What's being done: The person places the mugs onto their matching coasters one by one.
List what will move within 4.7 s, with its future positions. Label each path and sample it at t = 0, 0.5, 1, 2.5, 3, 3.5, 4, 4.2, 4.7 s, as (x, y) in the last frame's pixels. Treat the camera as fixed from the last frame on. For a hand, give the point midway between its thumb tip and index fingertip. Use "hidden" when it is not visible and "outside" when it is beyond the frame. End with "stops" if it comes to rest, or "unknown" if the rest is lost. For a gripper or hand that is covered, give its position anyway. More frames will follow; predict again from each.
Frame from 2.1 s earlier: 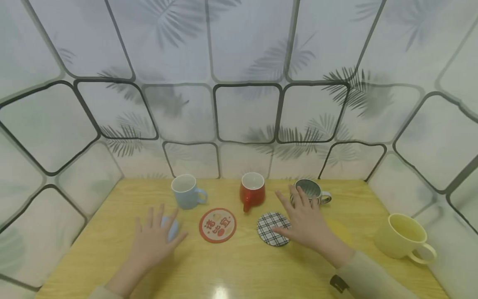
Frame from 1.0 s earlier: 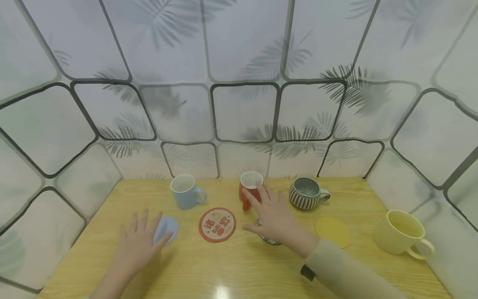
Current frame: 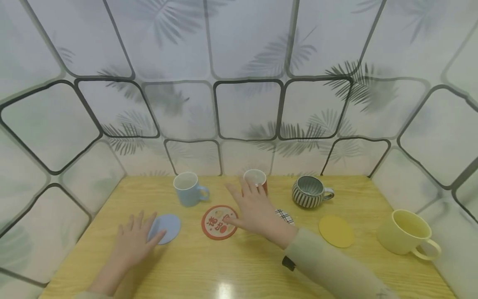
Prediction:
left hand: (162, 221) (157, 223) (156, 229) stops
right hand: (225, 200) (219, 200) (214, 196) (209, 191) (204, 196) (204, 198) (202, 194) stops

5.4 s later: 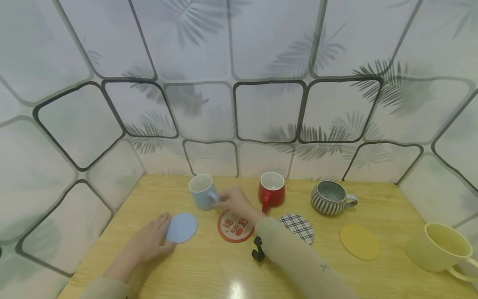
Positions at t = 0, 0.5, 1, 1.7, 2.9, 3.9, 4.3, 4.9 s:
light blue mug: (202, 192) (208, 190) (210, 191) (204, 194) (189, 207) (181, 213) stops
right hand: (213, 203) (215, 204) (213, 205) (204, 210) (189, 229) (182, 237) (177, 239) (172, 241)

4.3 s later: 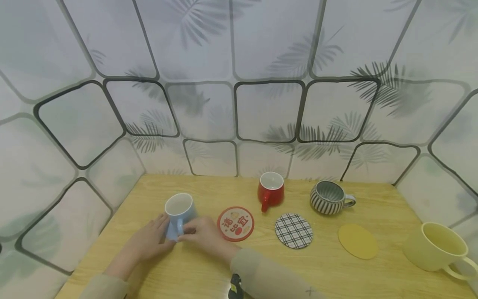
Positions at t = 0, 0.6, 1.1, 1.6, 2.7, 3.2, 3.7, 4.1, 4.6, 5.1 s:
left hand: (174, 228) (175, 229) (175, 229) (175, 230) (174, 231) (174, 228) (167, 227) (163, 223) (163, 215) (169, 212)
right hand: (177, 237) (171, 239) (170, 238) (168, 239) (168, 240) (173, 235) (186, 224) (197, 211) (209, 199) (222, 190)

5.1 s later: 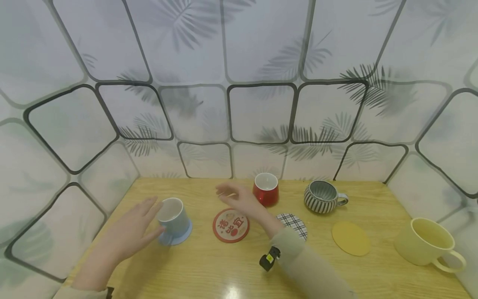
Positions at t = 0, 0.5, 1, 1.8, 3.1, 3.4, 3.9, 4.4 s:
left hand: (164, 215) (177, 215) (189, 219) (204, 228) (212, 231) (214, 228) (217, 224) (218, 225)
right hand: (217, 192) (231, 186) (244, 184) (260, 188) (268, 199) (267, 202) (265, 204) (263, 204)

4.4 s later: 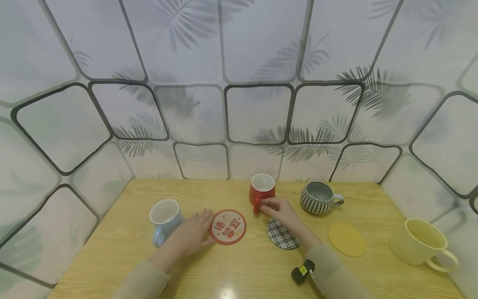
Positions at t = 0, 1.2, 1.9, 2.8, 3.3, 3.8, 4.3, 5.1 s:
red mug with white interior: (262, 191) (262, 190) (262, 190) (258, 193) (254, 193) (250, 196) (244, 201) (237, 206)
right hand: (260, 205) (254, 206) (252, 204) (249, 209) (246, 212) (242, 216) (237, 222) (230, 228)

